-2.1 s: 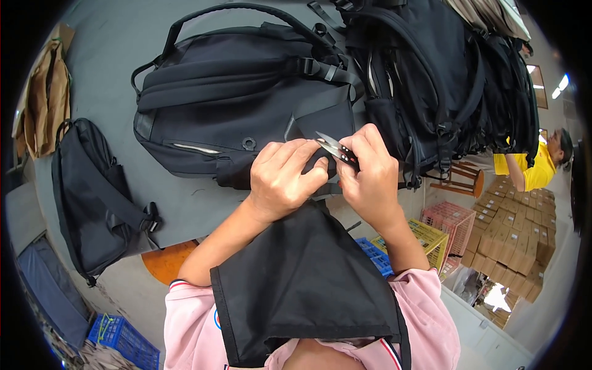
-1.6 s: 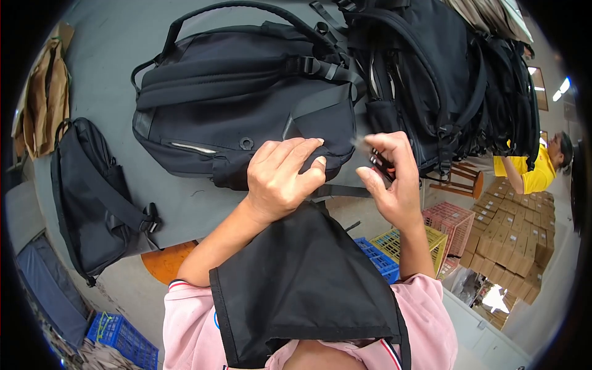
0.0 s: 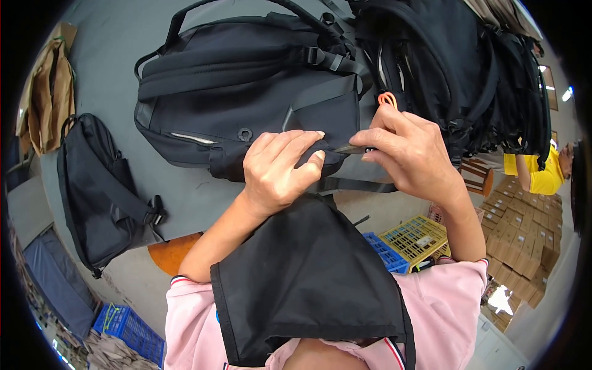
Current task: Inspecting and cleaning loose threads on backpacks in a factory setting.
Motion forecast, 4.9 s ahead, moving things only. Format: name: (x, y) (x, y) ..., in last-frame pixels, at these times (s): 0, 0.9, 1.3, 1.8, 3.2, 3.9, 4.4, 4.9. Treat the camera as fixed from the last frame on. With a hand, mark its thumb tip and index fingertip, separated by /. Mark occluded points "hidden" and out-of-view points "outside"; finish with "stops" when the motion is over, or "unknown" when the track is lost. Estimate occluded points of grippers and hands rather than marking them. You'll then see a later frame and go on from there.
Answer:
thread snips with orange cord: (356, 149) (345, 145) (341, 146) (346, 146) (342, 145) (347, 179) (344, 203) (365, 87)
left hand: (315, 152)/(313, 154) (307, 156)/(304, 160) (303, 154)/(302, 155) (303, 153)/(301, 156) (303, 160)/(298, 160) (288, 189)/(295, 166) (301, 193)/(294, 189) (337, 109)/(336, 104)
right hand: (374, 156)/(365, 138) (362, 150)/(348, 132) (357, 150)/(349, 139) (361, 152)/(350, 134) (354, 153)/(340, 136) (327, 185)/(331, 158) (313, 190)/(312, 186) (352, 77)/(347, 76)

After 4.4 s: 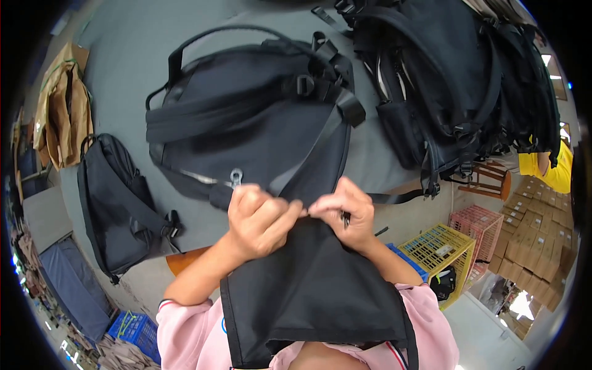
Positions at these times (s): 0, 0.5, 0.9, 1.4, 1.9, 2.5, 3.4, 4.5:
black backpack with padded straps: (254, 125) (249, 125) (238, 127) (246, 135) (253, 120) (234, 131) (249, 137) (256, 160)
thread snips with orange cord: (345, 217) (365, 100) (336, 82) (312, 90) (311, 80) (318, 93) (315, 77) (313, 92)
left hand: (302, 210)/(294, 206) (330, 127)/(329, 122) (300, 112)/(285, 104) (284, 75)/(284, 65) (296, 63)/(300, 61) (294, 66)/(284, 66) (277, 55)/(252, 71) (280, 65)/(259, 85)
right hand: (316, 206)/(312, 202) (351, 92)/(346, 91) (316, 83)/(320, 80) (295, 94)/(305, 79) (299, 88)/(308, 71) (296, 96)/(303, 88) (291, 80)/(300, 79) (295, 94)/(300, 90)

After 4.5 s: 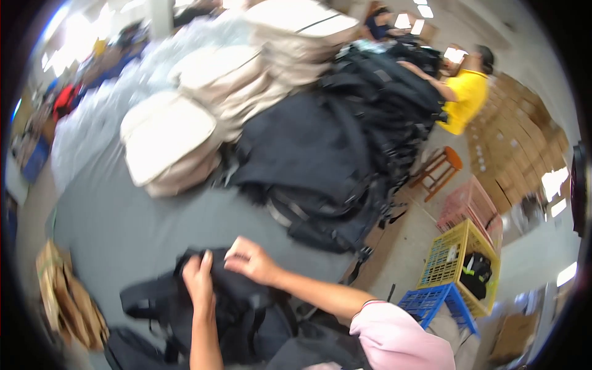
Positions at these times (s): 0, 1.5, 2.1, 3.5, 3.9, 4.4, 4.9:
black backpack with padded straps: (227, 313) (205, 301) (208, 304) (228, 304) (228, 303) (227, 303) (230, 299)
thread snips with orange cord: (237, 257) (250, 237) (245, 245) (217, 246) (214, 245) (220, 244) (209, 275)
left hand: (209, 252)/(205, 269) (213, 259)/(214, 259) (229, 268)/(214, 251) (115, 286)/(113, 266) (120, 285)/(118, 267) (127, 287)/(124, 269) (162, 278)/(163, 261)
right hand: (227, 265)/(229, 260) (249, 241)/(242, 234) (247, 250)/(242, 242) (219, 257)/(209, 251) (220, 257)/(212, 249) (223, 251)/(217, 248) (201, 279)/(199, 276)

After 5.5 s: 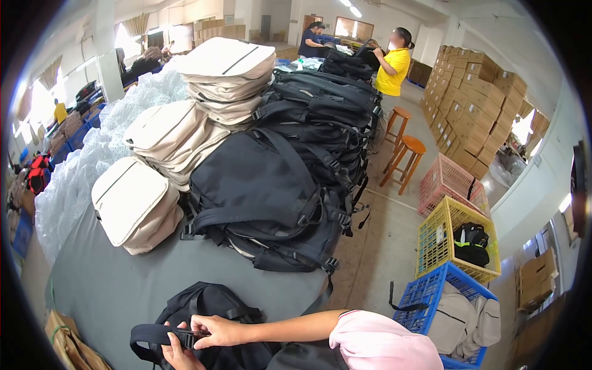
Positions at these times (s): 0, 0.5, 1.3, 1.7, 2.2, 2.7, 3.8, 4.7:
black backpack with padded straps: (213, 333) (213, 334) (194, 357) stops
thread snips with orange cord: (196, 333) (195, 330) (218, 332) (215, 340) (219, 340) (221, 341) (229, 338) (231, 336)
left hand: (168, 333)/(167, 323) (185, 337)/(181, 329) (177, 345)/(192, 339) (185, 343)/(201, 347) (189, 342)/(202, 343) (191, 342)/(203, 341) (197, 341)/(207, 338) (199, 341)/(211, 340)
right hand: (197, 346)/(198, 333) (196, 341)/(202, 336) (218, 349)/(211, 340) (224, 342)/(205, 335) (227, 343)/(209, 335) (227, 348)/(213, 336) (235, 343)/(219, 333) (238, 341)/(222, 332)

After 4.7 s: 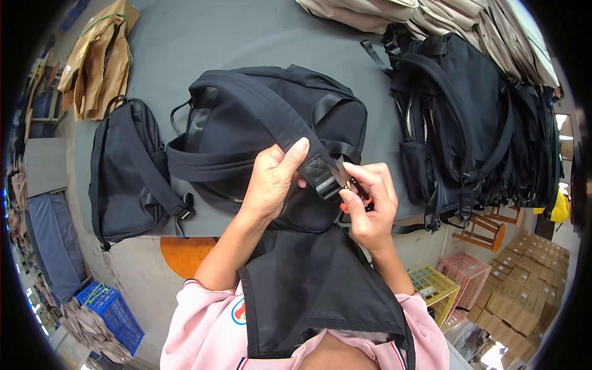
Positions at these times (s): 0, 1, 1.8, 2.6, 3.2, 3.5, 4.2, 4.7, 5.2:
black backpack with padded straps: (273, 146) (270, 148) (269, 148) (269, 148) (266, 151) (267, 149) (269, 149) (273, 143) (303, 151)
thread snips with orange cord: (346, 180) (342, 185) (343, 178) (348, 177) (336, 182) (332, 180) (337, 183) (353, 171) (322, 154)
left hand: (302, 141)/(313, 154) (303, 144)/(310, 161) (310, 148)/(317, 165) (291, 140)/(304, 160) (305, 148)/(309, 170) (303, 148)/(309, 170) (309, 152)/(313, 169) (311, 148)/(315, 167) (306, 184)/(310, 152)
right hand: (342, 191)/(346, 166) (350, 194)/(341, 174) (348, 189)/(340, 168) (347, 187)/(345, 166) (345, 189)/(336, 168) (345, 190)/(331, 173) (326, 187)/(338, 176) (350, 159)/(339, 164) (309, 167)/(309, 160)

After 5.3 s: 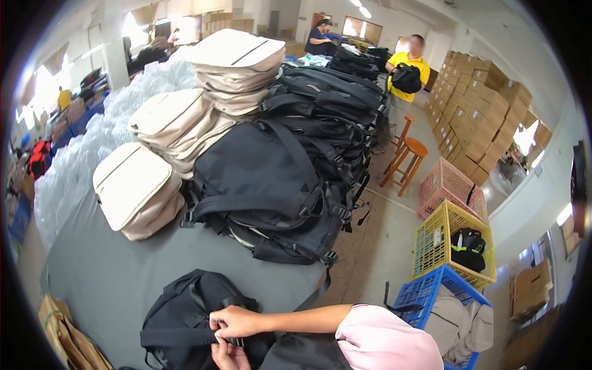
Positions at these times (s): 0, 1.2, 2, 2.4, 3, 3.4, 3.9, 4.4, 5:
black backpack with padded straps: (205, 326) (210, 326) (198, 333) (187, 344) (187, 344) (187, 345) (187, 345) (189, 347) (200, 341)
thread snips with orange cord: (217, 323) (207, 308) (203, 296) (211, 314) (211, 317) (210, 320) (211, 321) (218, 300) (212, 309)
left hand: (219, 338)/(219, 328) (224, 333)/(213, 329) (215, 326)/(201, 316) (205, 334)/(197, 324) (209, 335)/(201, 325) unknown
right hand: (220, 335)/(217, 327) (199, 318)/(208, 317) (199, 304)/(200, 307) (212, 321)/(204, 310) (214, 319)/(203, 312) (216, 323)/(203, 317) (215, 322)/(204, 317) (212, 308)/(209, 305) (221, 316)/(212, 306)

